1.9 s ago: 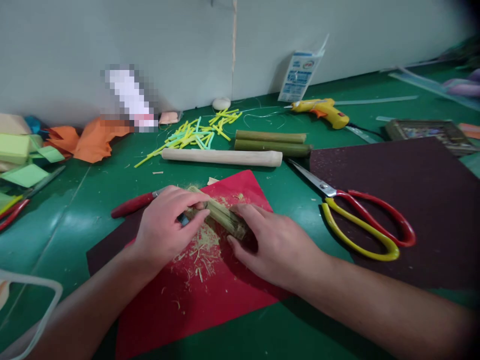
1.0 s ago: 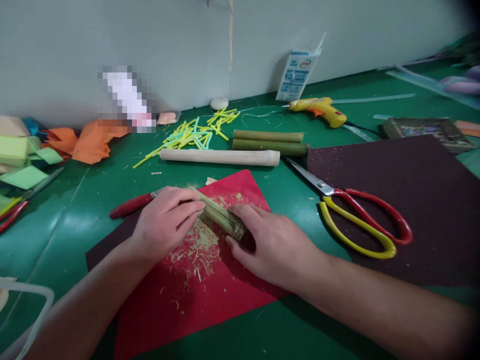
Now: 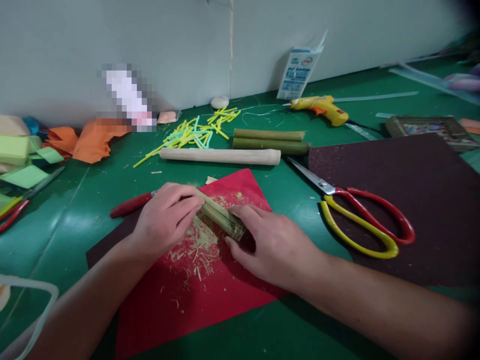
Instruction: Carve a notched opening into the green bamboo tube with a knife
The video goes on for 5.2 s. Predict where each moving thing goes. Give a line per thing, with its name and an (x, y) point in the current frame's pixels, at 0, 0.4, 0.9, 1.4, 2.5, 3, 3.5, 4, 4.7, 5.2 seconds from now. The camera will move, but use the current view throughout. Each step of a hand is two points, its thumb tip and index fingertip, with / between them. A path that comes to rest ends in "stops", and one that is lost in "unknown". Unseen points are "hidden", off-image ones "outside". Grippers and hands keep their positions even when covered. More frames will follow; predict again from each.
small worn dusty sandpaper scrap: hidden hidden hidden hidden (191, 198) (178, 203) hidden hidden hidden hidden
left hand: (197, 207)/(206, 202) (199, 202)/(206, 200) (193, 199)/(200, 196) (195, 200)/(202, 199) (202, 201)/(205, 189) (195, 200)/(193, 198) (198, 202)/(203, 200) (198, 206)/(207, 198) stops

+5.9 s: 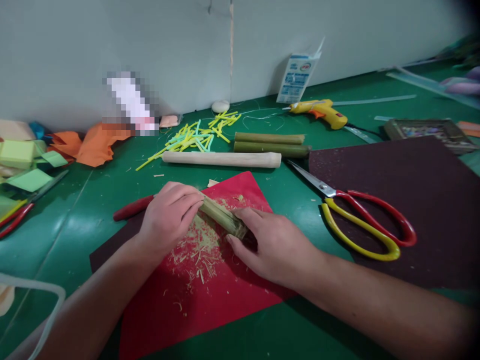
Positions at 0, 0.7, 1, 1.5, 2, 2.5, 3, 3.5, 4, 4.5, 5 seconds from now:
short shaved green bamboo tube: (218, 213) (218, 214) (218, 214) (218, 215) (220, 219) (217, 216) (218, 215) (218, 216) (228, 222) (215, 214) (225, 223)
left hand: (202, 205)/(209, 202) (205, 206)/(209, 207) (204, 206)/(208, 207) (203, 207)/(208, 209) (201, 205)/(207, 207) (201, 204)/(206, 205) (198, 204)/(204, 204) (209, 216)/(215, 216) (214, 218)/(221, 220) (219, 220)/(222, 224) (219, 224)/(225, 222)
right hand: (235, 236)/(234, 223) (233, 237)/(239, 228) (233, 236)/(238, 226) (232, 235)/(240, 227) (231, 236)/(237, 227) (232, 236)/(238, 226) (232, 234)/(240, 227) (231, 236)/(245, 231) stops

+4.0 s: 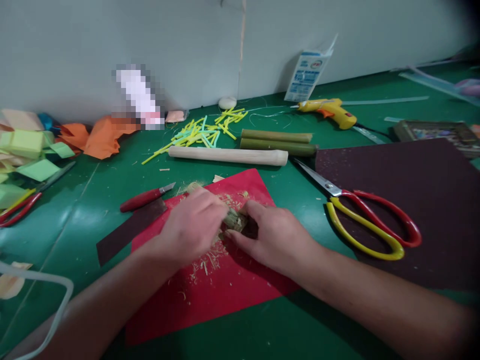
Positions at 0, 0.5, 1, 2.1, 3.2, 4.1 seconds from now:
short shaved green bamboo tube: (231, 217) (217, 209) (226, 218) (232, 220) (219, 216) (218, 214)
left hand: (219, 212)/(225, 215) (223, 215)/(225, 218) (223, 218)/(229, 217) (220, 216)/(223, 217) (211, 206)/(215, 209) (203, 204)/(208, 206)

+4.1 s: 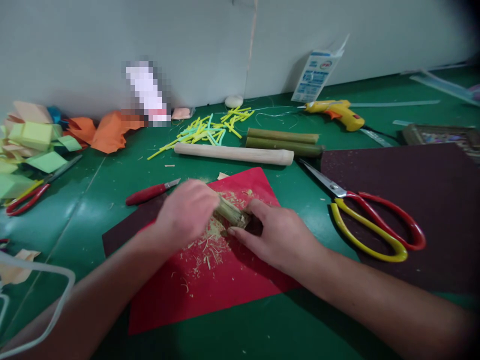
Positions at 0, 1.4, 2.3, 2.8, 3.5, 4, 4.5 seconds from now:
short shaved green bamboo tube: (225, 209) (224, 206) (213, 205) stops
large red and yellow scissors: (358, 205) (358, 205) hidden hidden (278, 259) (263, 259) (263, 257)
dark brown sandpaper strip: (134, 225) (134, 225) (133, 228) (150, 217) (168, 219) (177, 235) (179, 235)
small worn dusty sandpaper scrap: hidden (193, 199) (208, 227) stops
left hand: (209, 200)/(213, 202) (215, 205)/(216, 207) (154, 213)/(145, 214) (169, 204)/(166, 207) (182, 202)/(185, 192) (190, 217)/(193, 213) (193, 218)/(196, 215)

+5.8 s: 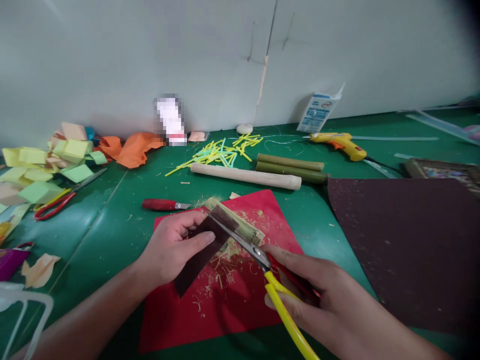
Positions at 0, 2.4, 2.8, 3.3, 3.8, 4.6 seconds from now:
large red and yellow scissors: (275, 277) hidden (367, 244) stops
dark brown sandpaper strip: (202, 252) (152, 231) stops
small blue-backed sandpaper piece: (223, 217) hidden (208, 200) (212, 206) (204, 204) (211, 200)
left hand: (215, 233)/(216, 233) (249, 192)/(249, 194) (219, 198)/(221, 199) (206, 206)/(215, 200) (205, 209)/(208, 200) (209, 208)/(215, 201)

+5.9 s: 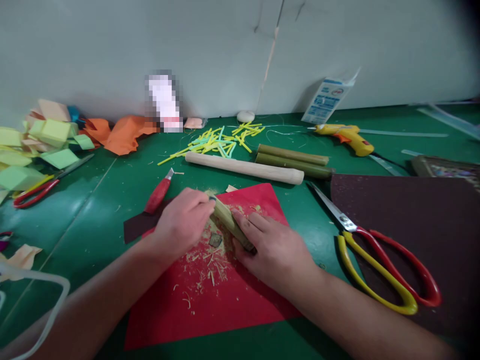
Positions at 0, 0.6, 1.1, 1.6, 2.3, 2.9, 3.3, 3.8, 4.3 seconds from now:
small blue-backed sandpaper piece: (212, 198) (212, 199) (211, 198) (207, 194) (208, 195) (209, 195) (229, 218) (223, 211) (223, 211)
left hand: (206, 204)/(210, 204) (210, 206)/(212, 207) (209, 205)/(213, 204) (210, 207)/(214, 207) (208, 204)/(213, 204) (215, 211)/(218, 212) (218, 215)/(222, 217) (217, 214)/(221, 216) (219, 218)/(223, 217)
right hand: (240, 237)/(232, 213) (240, 238)/(232, 214) (240, 238)/(233, 215) (240, 238)/(233, 214) (244, 248)/(247, 234) (244, 246)/(251, 242) stops

